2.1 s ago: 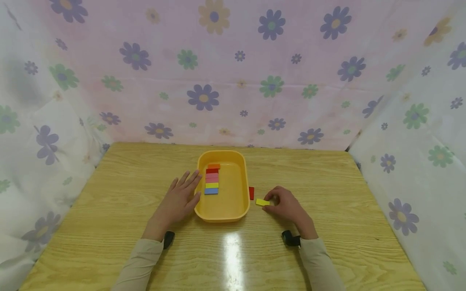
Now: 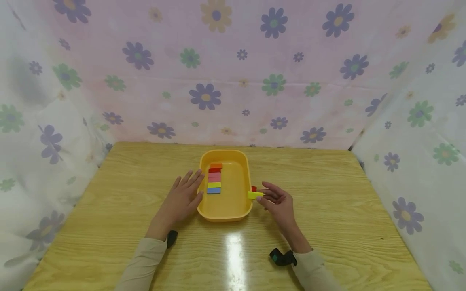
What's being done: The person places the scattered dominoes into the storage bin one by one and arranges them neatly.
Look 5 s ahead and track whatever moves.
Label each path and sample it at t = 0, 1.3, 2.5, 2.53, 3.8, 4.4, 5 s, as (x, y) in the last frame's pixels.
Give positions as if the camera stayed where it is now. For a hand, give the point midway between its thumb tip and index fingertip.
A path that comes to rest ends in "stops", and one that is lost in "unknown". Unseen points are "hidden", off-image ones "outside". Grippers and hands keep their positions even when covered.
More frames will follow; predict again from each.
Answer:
yellow domino: (256, 196) (222, 190) (213, 198) stops
right hand: (255, 190) (222, 185) (215, 191) (215, 191) (216, 186) (224, 172) (252, 173)

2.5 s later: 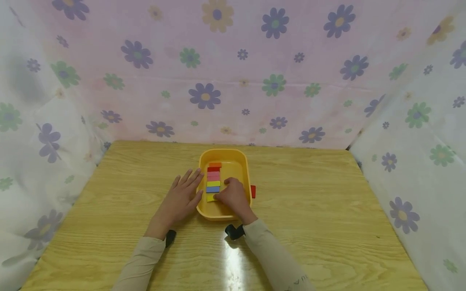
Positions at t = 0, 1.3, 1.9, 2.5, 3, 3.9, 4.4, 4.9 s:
red domino: (253, 192) (253, 192) (253, 192) (253, 192) (253, 193) (259, 194) (264, 197) (265, 199)
right hand: (214, 190) (216, 185) (223, 172) (251, 173) (250, 184) (251, 194) (257, 199) (260, 201)

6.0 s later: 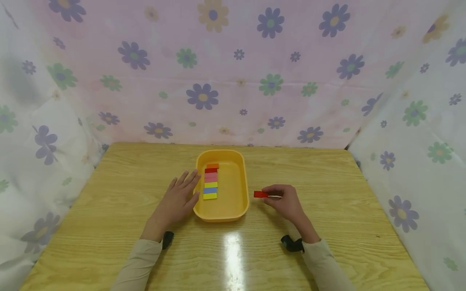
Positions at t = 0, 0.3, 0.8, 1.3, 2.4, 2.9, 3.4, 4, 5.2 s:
red domino: (261, 194) (260, 193) (257, 196) (248, 201) (223, 194) (217, 191) (212, 199) stops
right hand: (257, 196) (257, 195) (257, 193) (251, 195) (224, 189) (216, 182) (210, 189) stops

